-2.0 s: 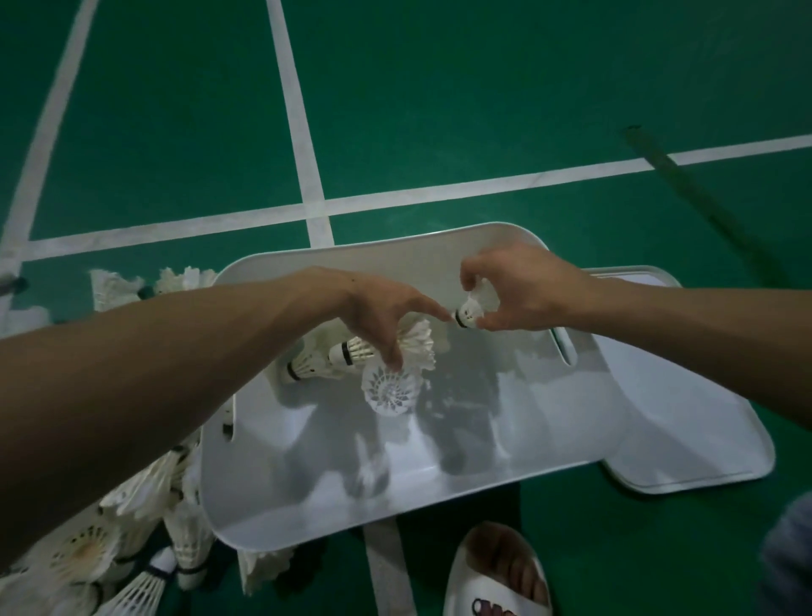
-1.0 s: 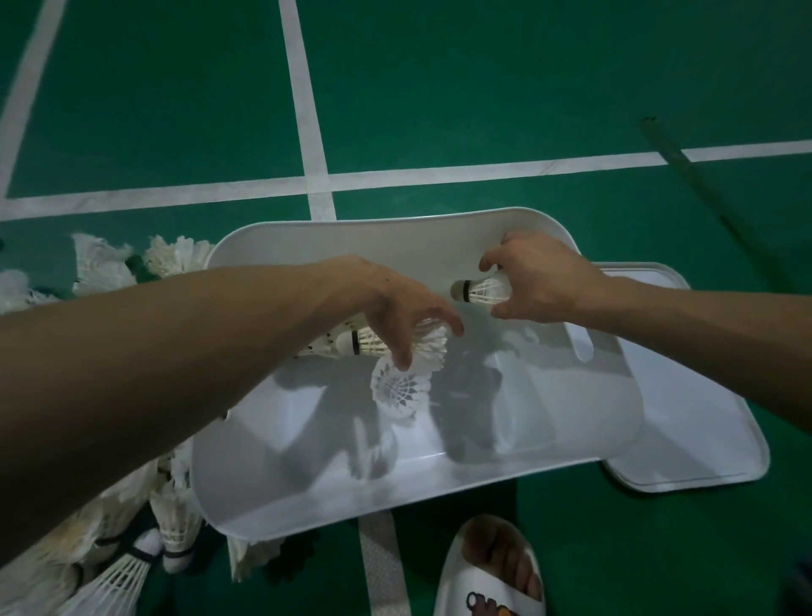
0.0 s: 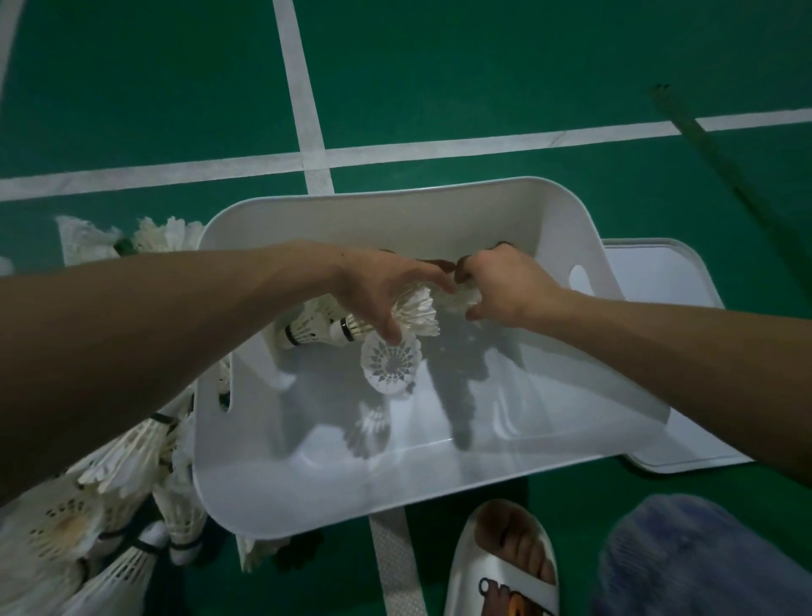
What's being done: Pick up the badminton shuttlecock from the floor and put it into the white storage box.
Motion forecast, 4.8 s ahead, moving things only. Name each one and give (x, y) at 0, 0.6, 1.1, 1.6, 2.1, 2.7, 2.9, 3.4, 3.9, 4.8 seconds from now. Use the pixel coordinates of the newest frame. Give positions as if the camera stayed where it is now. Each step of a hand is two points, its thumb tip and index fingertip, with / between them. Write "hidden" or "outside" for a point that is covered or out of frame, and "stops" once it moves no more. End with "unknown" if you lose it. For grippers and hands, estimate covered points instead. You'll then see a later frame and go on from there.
bright white shuttlecock: (391, 362) (392, 361) (377, 372) (382, 364) (423, 340) (461, 314) (479, 310) (503, 293) (495, 298) (499, 290)
cream feather shuttlecock: (364, 326) (360, 323) (347, 336) (350, 333) (382, 326) (403, 318) (388, 319) (428, 335) (426, 328) (414, 328)
cream feather shuttlecock: (416, 312) (417, 314) (402, 321) (405, 315) (416, 284) (421, 269) (415, 269) (446, 334) (443, 326) (431, 327)
left hand: (401, 343)/(455, 284) (404, 339)/(449, 288) (389, 351)/(435, 293) (392, 342)/(434, 284) (430, 319)/(433, 274) (460, 291)/(437, 270) (444, 290)/(423, 269) (426, 348)/(467, 314) (419, 340)/(463, 306) (406, 338)/(445, 304)
right hand: (464, 313)/(460, 276) (481, 297)/(466, 267) (457, 319)/(453, 280) (470, 312)/(475, 267) (423, 370)/(424, 260) (442, 347)/(432, 276) (462, 335)/(449, 270) (488, 314)/(489, 266) (486, 311)/(485, 280) (513, 307)/(501, 265)

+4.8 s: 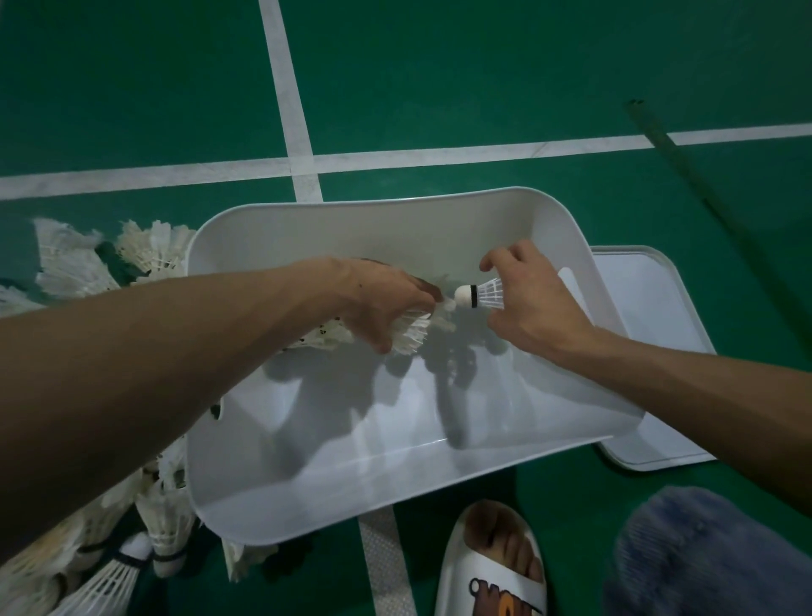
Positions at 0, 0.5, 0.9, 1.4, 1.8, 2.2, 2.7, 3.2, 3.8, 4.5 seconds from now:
bright white shuttlecock: (483, 295) (482, 296) (480, 301) (463, 306) (455, 304) (453, 308) (451, 308) (452, 303) (454, 301) hidden
cream feather shuttlecock: (400, 333) (396, 330) (394, 334) (398, 334) (393, 332) (395, 335) (395, 334) (394, 329) (371, 351) (381, 322)
cream feather shuttlecock: (416, 331) (411, 330) (409, 334) (413, 333) (408, 332) (411, 335) (410, 334) (410, 329) (385, 351) (403, 318)
left hand: (392, 343)/(430, 309) (384, 343)/(424, 314) (380, 348)/(417, 321) (385, 345)/(418, 317) (382, 346)/(421, 314) (384, 348)/(423, 318) (379, 348)/(421, 321) (392, 347)/(435, 305) (362, 369)/(405, 326) (399, 365)/(412, 273)
right hand: (496, 311)/(485, 270) (496, 304)/(492, 289) (493, 304)/(486, 290) (471, 304)/(460, 283) (458, 316)/(446, 290) (456, 316)/(445, 278) (473, 300)/(472, 269) (471, 312)/(458, 272) (456, 305)/(462, 267) (386, 356)/(397, 272)

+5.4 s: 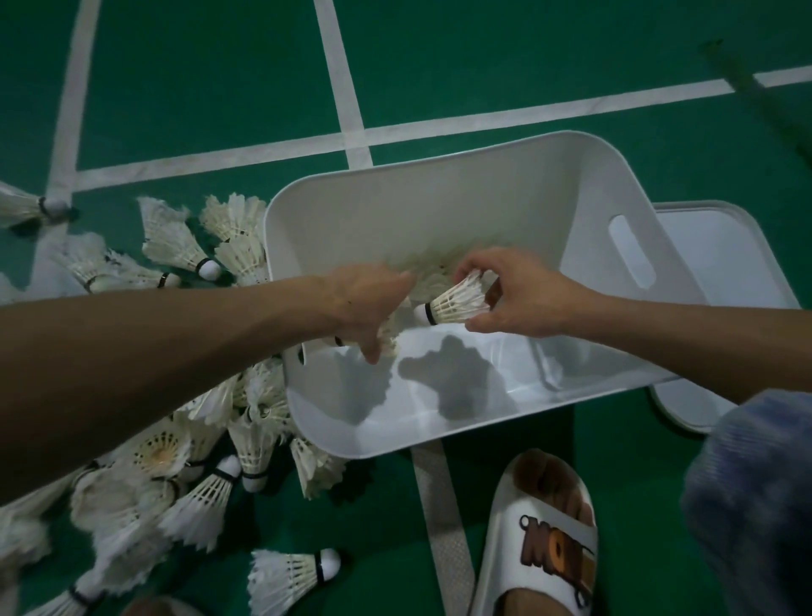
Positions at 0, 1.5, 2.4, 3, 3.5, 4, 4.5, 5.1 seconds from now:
cream feather shuttlecock: (378, 343) (384, 360) (376, 354) stops
cream feather shuttlecock: (454, 302) (469, 321) (419, 337) (410, 342) (404, 345) (409, 349) stops
left hand: (385, 354)/(403, 288) (382, 361)/(398, 339) (384, 348)/(407, 314) (387, 347)/(402, 313) (379, 352)/(392, 323) (392, 348)/(377, 334) (285, 248)/(294, 215) (154, 288)/(155, 263)
right hand: (467, 324)/(454, 284) (479, 335)/(467, 301) (417, 358)/(433, 313) (427, 359)/(423, 320) (423, 359)/(422, 321) (433, 359)/(429, 322) (390, 275)/(393, 241) (198, 266)/(187, 232)

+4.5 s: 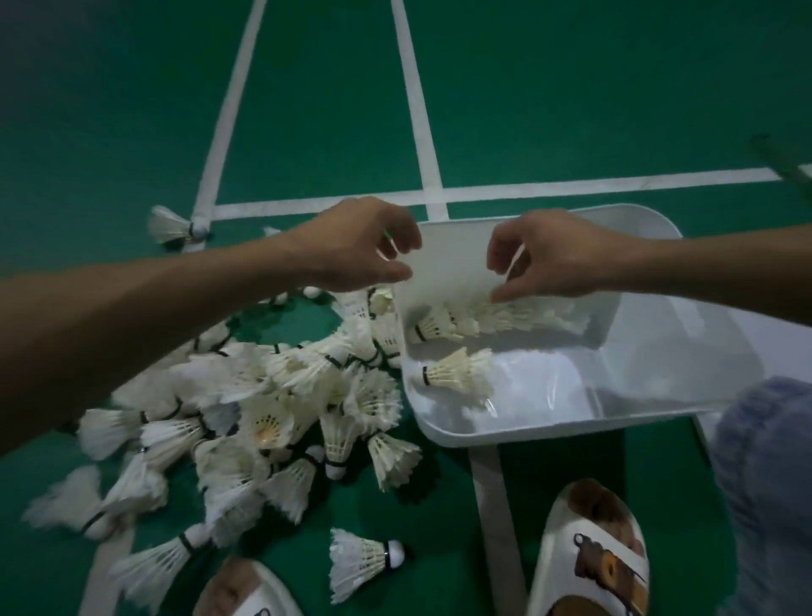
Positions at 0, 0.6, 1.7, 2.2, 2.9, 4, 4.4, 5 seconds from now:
cream feather shuttlecock: (337, 251) (337, 251) (358, 246) (452, 137) (552, 312) (488, 364) (492, 376) (502, 369)
white feather shuttlecock: (300, 269) (300, 269) (319, 288) (323, 159) (476, 347) (457, 360) (481, 360) (514, 354)
frayed cream feather shuttlecock: hidden hidden (323, 252) (315, 103) (492, 304) (463, 320) (483, 321) (507, 312)
left hand: (415, 271)/(421, 249) (285, 296)/(284, 278) (327, 270)/(331, 241) (312, 133)/(284, 34) (477, 340)/(496, 285) (443, 348)/(473, 300) (463, 354)/(493, 303) (503, 346)/(509, 307)
right hand: (487, 299)/(492, 274) (325, 282)/(318, 256) (354, 241)/(339, 221) (460, 141)/(446, 79) (570, 317)/(554, 276) (503, 376)/(495, 344) (507, 388)/(498, 344) (519, 364)/(520, 333)

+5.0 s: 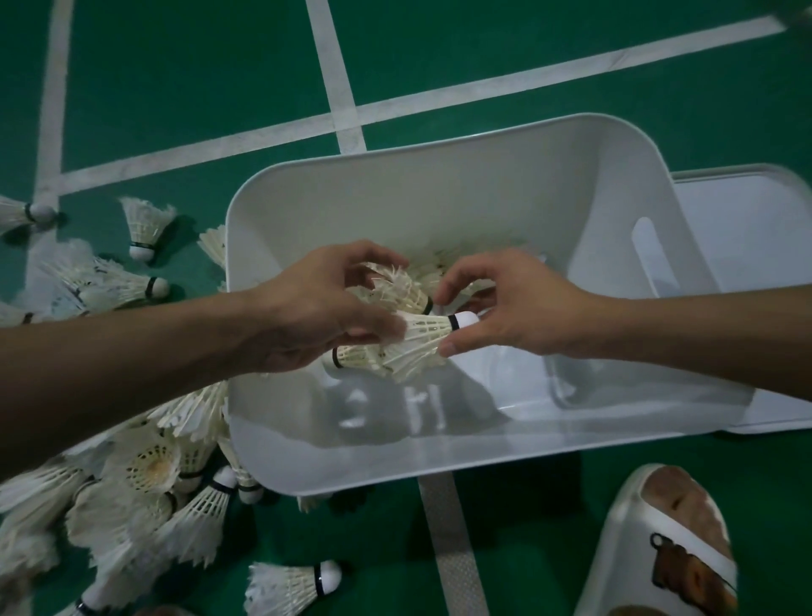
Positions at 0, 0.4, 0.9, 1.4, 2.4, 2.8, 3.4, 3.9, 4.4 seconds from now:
white feather shuttlecock: (426, 339) (488, 312) (504, 338) (516, 337) (490, 332) (456, 344) (447, 339) stops
frayed cream feather shuttlecock: (401, 291) (388, 310) (384, 321) (381, 325) (385, 325) (383, 330) (386, 319) (416, 321) (470, 297)
left hand: (404, 337)/(415, 275) (388, 308)/(395, 293) (384, 324)/(395, 303) (385, 329)/(396, 307) (371, 337)/(396, 306) (368, 338)/(396, 307) (372, 325)/(394, 295) (414, 318)/(425, 251) (466, 336)/(457, 260)
right hand: (434, 352)/(434, 309) (488, 316)/(488, 288) (465, 333)/(495, 309) (456, 338)/(497, 313) (467, 345)/(478, 325) (450, 368)/(462, 312) (462, 357)/(456, 314) (462, 332)/(469, 270) (461, 336)/(445, 260)

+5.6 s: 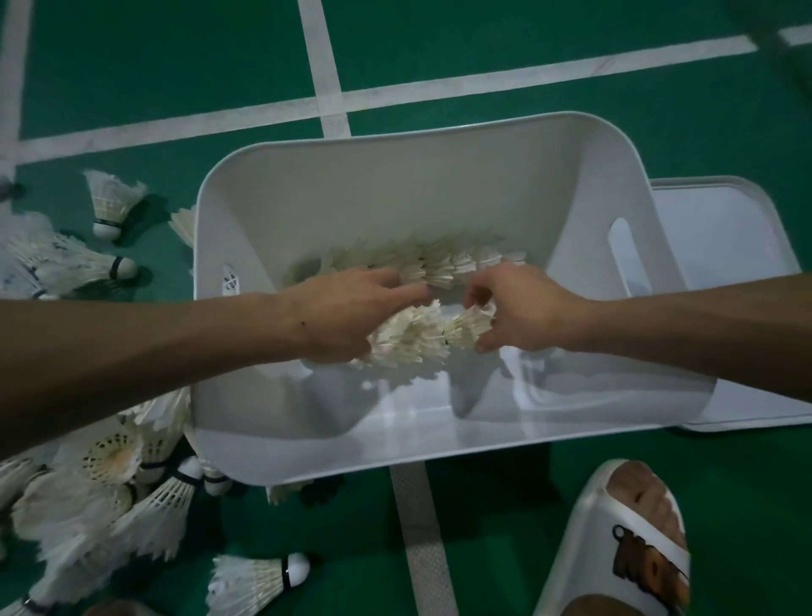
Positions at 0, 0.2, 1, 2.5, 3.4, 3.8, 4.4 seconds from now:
frayed cream feather shuttlecock: (466, 328) (452, 333) (439, 332) (446, 332) stops
white feather shuttlecock: hidden hidden hidden hidden (237, 216) (233, 207) (179, 123)
nested white shuttlecocks: (183, 226) (183, 226) (183, 226) hidden (236, 258) (234, 260) (194, 213)
left hand: (372, 334)/(433, 289) (340, 362)/(373, 301) (347, 320)/(372, 295) (284, 275)/(286, 222) (219, 238)/(206, 196) (227, 269)/(203, 203) (183, 217)/(152, 162)
right hand: (469, 350)/(464, 304) (451, 356)/(448, 314) (444, 366)/(442, 313) (398, 303)/(394, 241) (202, 232)/(198, 194) (230, 222)/(201, 198) (183, 141)/(167, 113)

